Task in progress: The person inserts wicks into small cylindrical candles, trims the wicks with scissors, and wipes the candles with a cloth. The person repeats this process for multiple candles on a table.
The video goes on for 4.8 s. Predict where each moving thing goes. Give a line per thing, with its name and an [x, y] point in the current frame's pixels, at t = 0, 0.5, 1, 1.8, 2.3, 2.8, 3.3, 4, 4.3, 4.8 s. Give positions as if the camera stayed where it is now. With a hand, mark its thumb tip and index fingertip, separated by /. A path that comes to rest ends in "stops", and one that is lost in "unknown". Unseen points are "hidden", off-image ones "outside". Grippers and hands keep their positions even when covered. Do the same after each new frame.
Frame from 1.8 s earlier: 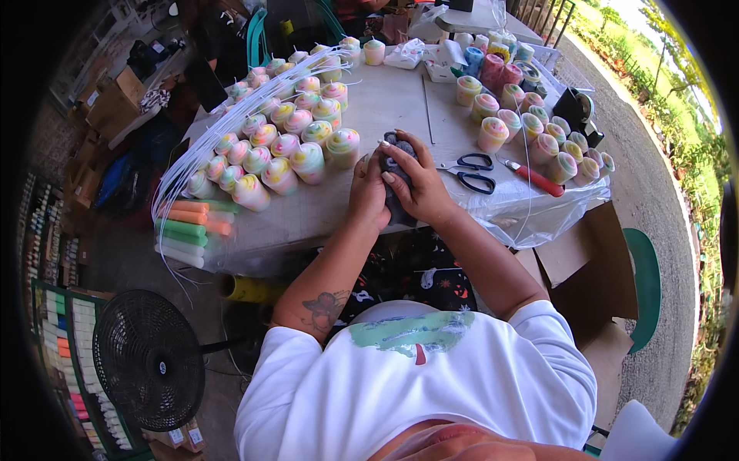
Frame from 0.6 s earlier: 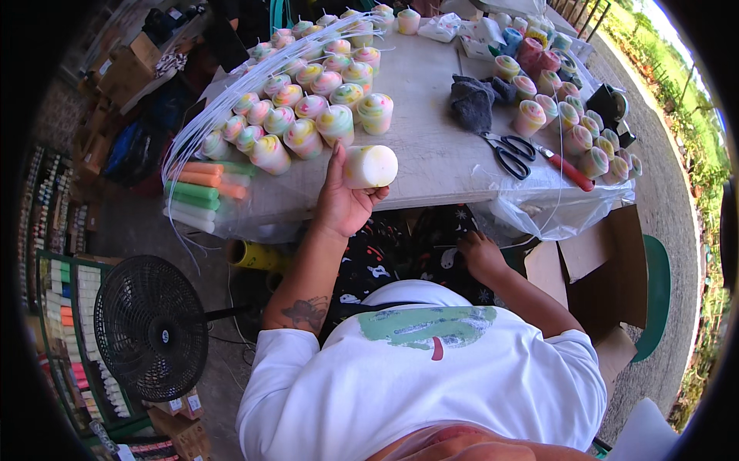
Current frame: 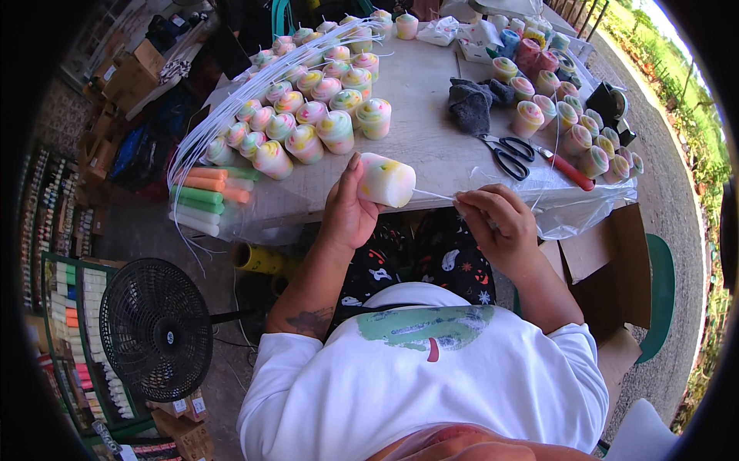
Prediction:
pastel swirl candle: [386, 181] [380, 154] [376, 158] [396, 170] [397, 172] [393, 166] [411, 175] [432, 197] [449, 197] [406, 222]
long white wick: [508, 209] [515, 207] [510, 217] [506, 216] [507, 215] [504, 209] [500, 207] [496, 213] [342, 202] [310, 263]
left hand: [350, 161]/[371, 156] [411, 180]/[409, 155] [398, 200]/[392, 179] [364, 156]/[390, 152] [366, 161]/[394, 155] [365, 159]/[386, 151] [399, 178]/[402, 159] [367, 165]/[390, 147] [218, 211]/[236, 191] [230, 292]/[249, 292]
right hand: [462, 209]/[462, 198] [471, 201]/[473, 190] [464, 218]/[466, 210] [462, 215]/[464, 204] [461, 213]/[463, 202] [460, 208]/[464, 193] [455, 205]/[456, 192] [435, 226]/[442, 170] [467, 205]/[456, 176] [432, 223]/[406, 202]

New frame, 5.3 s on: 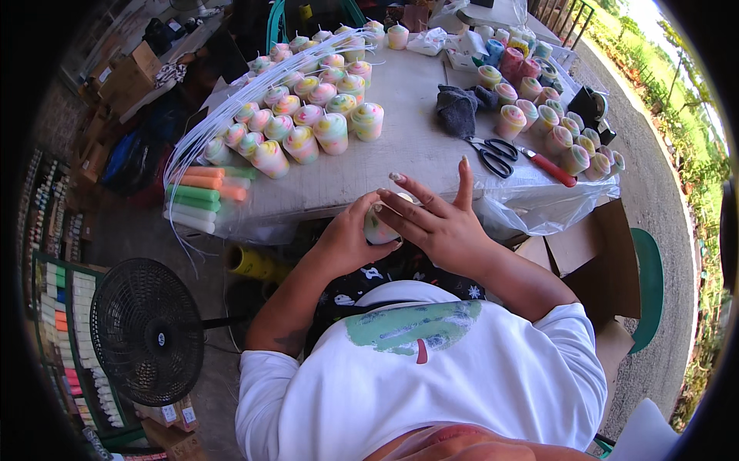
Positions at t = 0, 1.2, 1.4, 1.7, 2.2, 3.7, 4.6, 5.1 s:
pastel swirl candle: [383, 221] [397, 213] [390, 210] [392, 204] [399, 206] [384, 208] [392, 216] [395, 221]
left hand: [394, 247]/[378, 190] [395, 230]/[388, 186] [388, 226]/[379, 182] [401, 222]/[382, 182] [409, 226]/[388, 186] [385, 217]/[369, 178] [398, 237]/[383, 192] [404, 242]/[390, 198]
right hand: [408, 225]/[384, 204] [428, 210]/[423, 210] [435, 197]/[426, 190] [427, 204]/[422, 191] [424, 195]/[416, 181] [424, 223]/[417, 204] [422, 211]/[414, 191] [416, 212]/[402, 198]

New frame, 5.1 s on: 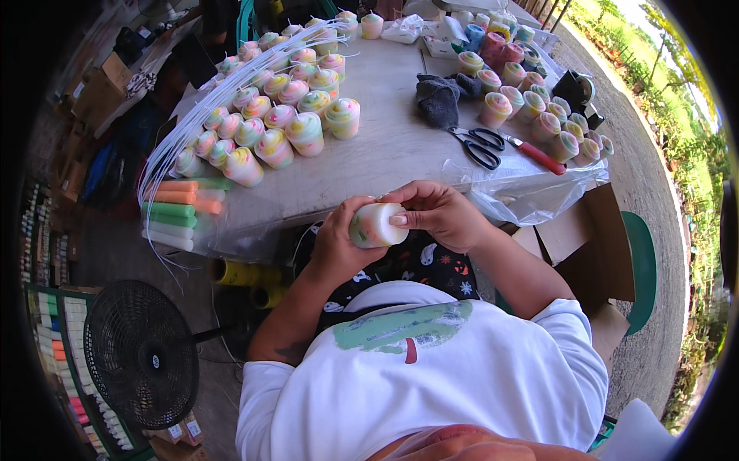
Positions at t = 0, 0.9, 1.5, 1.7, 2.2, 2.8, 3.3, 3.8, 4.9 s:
pastel swirl candle: [378, 225] [370, 206] [382, 207] [381, 206] [381, 206] [380, 172] [404, 144] [412, 144] [323, 158]
black-handled scissors: [466, 139] [469, 167] [473, 181] [451, 185] [486, 172] [460, 196] [453, 196] [475, 165] [481, 154]
long white wick: [300, 242] hidden hidden hidden hidden hidden [389, 132] [371, 150] [324, 232]
left hand: [390, 245]/[370, 200] [384, 221]/[360, 186] [389, 222]/[379, 184] [392, 227]/[383, 187] [387, 221]/[376, 183] [384, 198]/[369, 139] [394, 157]/[383, 128] [435, 96]/[427, 92] [342, 174]/[307, 145]
right hand: [399, 215]/[383, 200] [475, 190]/[466, 171] [434, 220]/[438, 189] [420, 223]/[415, 198] [449, 209]/[456, 173] [462, 229]/[446, 225] [464, 207]/[432, 234] [466, 191]/[491, 184] [487, 167]/[499, 152]

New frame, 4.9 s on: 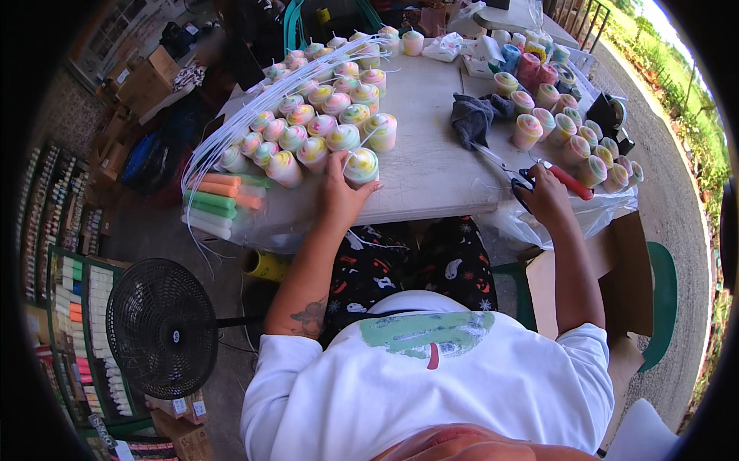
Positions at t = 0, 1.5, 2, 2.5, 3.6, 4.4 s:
pastel swirl candle: [361, 167] [370, 101] stops
pastel swirl candle: [505, 84] [505, 84] [505, 84] [505, 84] [507, 82] [473, 128]
pastel swirl candle: [381, 131] [400, 103] [402, 85] stops
pastel swirl candle: [343, 139] [418, 84] [419, 74] stops
black-handled scissors: [512, 175] [499, 153] stops
long white wick: [356, 236] [355, 211] [370, 184] [432, 203] [578, 285] [542, 236]
left hand: [378, 184]/[347, 154] [399, 132]/[390, 130] [389, 110]/[396, 120] [428, 203]/[436, 209] [499, 87]/[500, 60] [474, 129]/[460, 112]
right hand: [517, 188]/[530, 174] [405, 124]/[397, 99] [425, 97]/[420, 62] [481, 155]/[469, 153] [636, 298]/[644, 300] [561, 255]/[561, 247]

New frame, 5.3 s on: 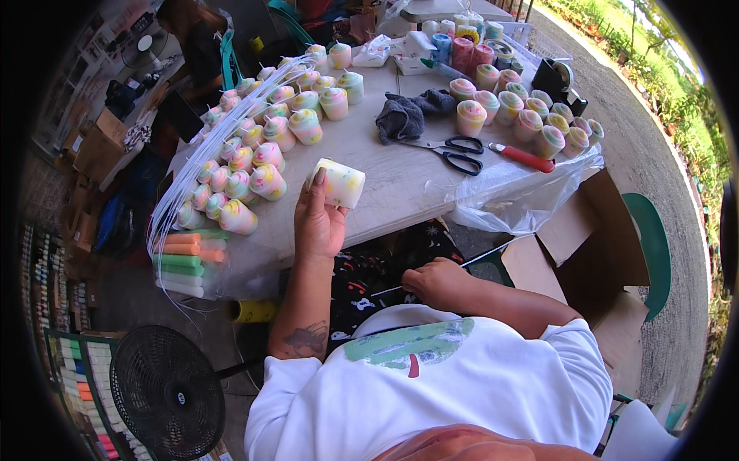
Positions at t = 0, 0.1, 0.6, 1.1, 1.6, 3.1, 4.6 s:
pastel swirl candle: [336, 184] [334, 182] [347, 188] [352, 193] [347, 194] [295, 200] [344, 116]
dark gray cloth: [404, 116] [404, 116] [404, 116] [404, 116] [404, 116] [404, 116] [363, 138]
long white wick: [471, 260] [462, 264] [438, 273] stops
thin metal rod: [398, 82] [398, 82] [399, 94] [399, 112] [400, 142] [453, 101] hidden
left hand: [313, 174]/[324, 165] [319, 173]/[319, 165] [349, 186]/[332, 170] [358, 193]/[336, 172] [376, 201]/[322, 170] [296, 191]/[279, 174] [330, 104]/[348, 97]
right hand: [412, 289]/[408, 282] [404, 294]/[399, 284] [380, 91]/[387, 88] [397, 99]/[399, 98] [452, 139]/[435, 130] [500, 154]/[498, 144] [346, 130]/[353, 103]

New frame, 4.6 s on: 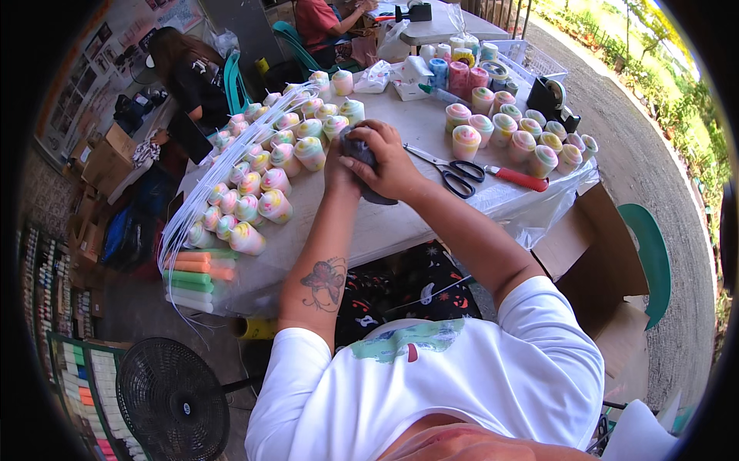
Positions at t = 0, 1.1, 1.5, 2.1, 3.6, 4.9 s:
pastel swirl candle: [350, 143] [365, 178] [370, 190] [365, 194] [350, 184] [377, 228]
dark gray cloth: [367, 165] [373, 199] [392, 147] [424, 146] [400, 139] [379, 134]
left hand: [337, 130]/[355, 123] [397, 206]/[351, 157] [377, 199]/[335, 153] [449, 234]/[419, 177] [322, 166]/[351, 163] [365, 229]/[385, 216]
right hand: [352, 156]/[358, 131] [364, 203]/[365, 172] [435, 111]/[412, 122] [445, 101]/[436, 108] [425, 114]/[409, 116] [527, 191]/[519, 169]

